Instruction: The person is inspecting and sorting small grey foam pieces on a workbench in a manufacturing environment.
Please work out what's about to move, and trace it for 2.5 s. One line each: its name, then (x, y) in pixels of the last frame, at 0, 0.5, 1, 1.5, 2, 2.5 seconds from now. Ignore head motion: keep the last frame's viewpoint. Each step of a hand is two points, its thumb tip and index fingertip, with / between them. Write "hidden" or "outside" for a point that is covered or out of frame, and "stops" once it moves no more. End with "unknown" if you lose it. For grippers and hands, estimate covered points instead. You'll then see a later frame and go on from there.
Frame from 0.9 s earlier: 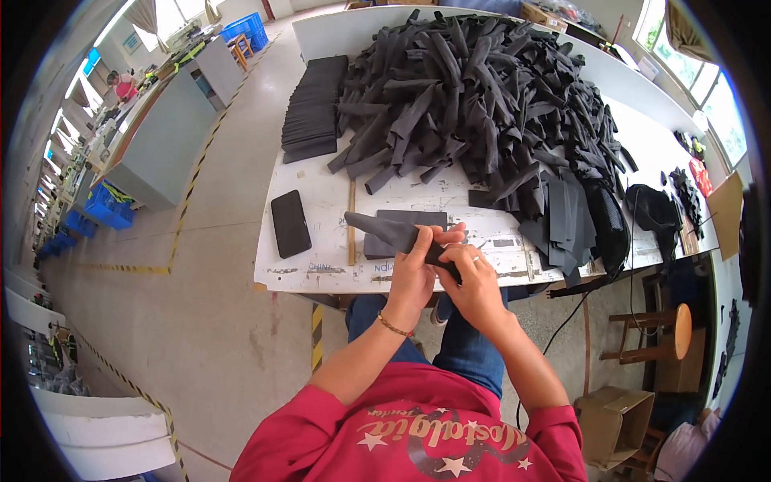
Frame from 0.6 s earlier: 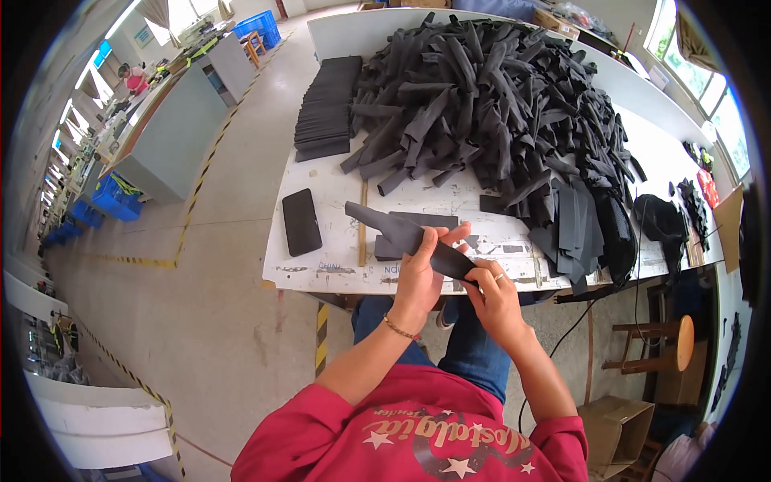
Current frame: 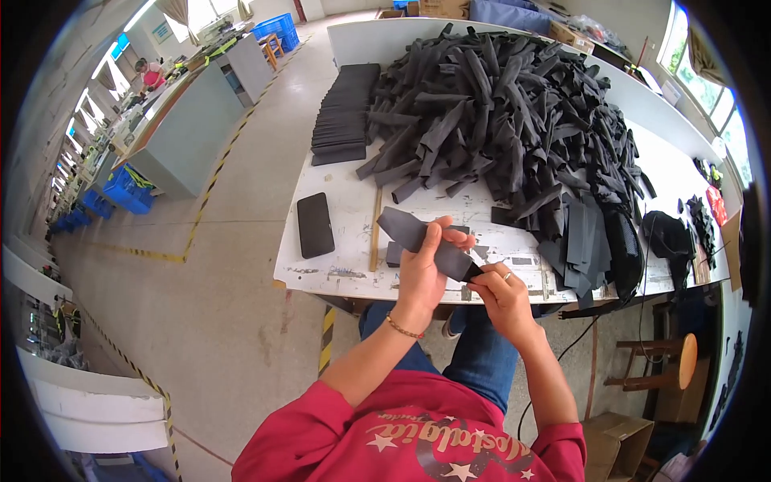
flat grey foam strip: (428, 245) (430, 249) (422, 242) (426, 258) (432, 211) hidden
left hand: (433, 226)/(447, 220) (444, 239)/(462, 235) (422, 223)/(445, 215) (388, 235)/(398, 230) (343, 186)/(352, 188) (291, 222)/(294, 202)
right hand: (473, 286)/(479, 282) (472, 283)/(478, 280) (476, 266)/(481, 267) (466, 273)/(471, 269) (467, 214)/(471, 218) (549, 260)/(548, 257)

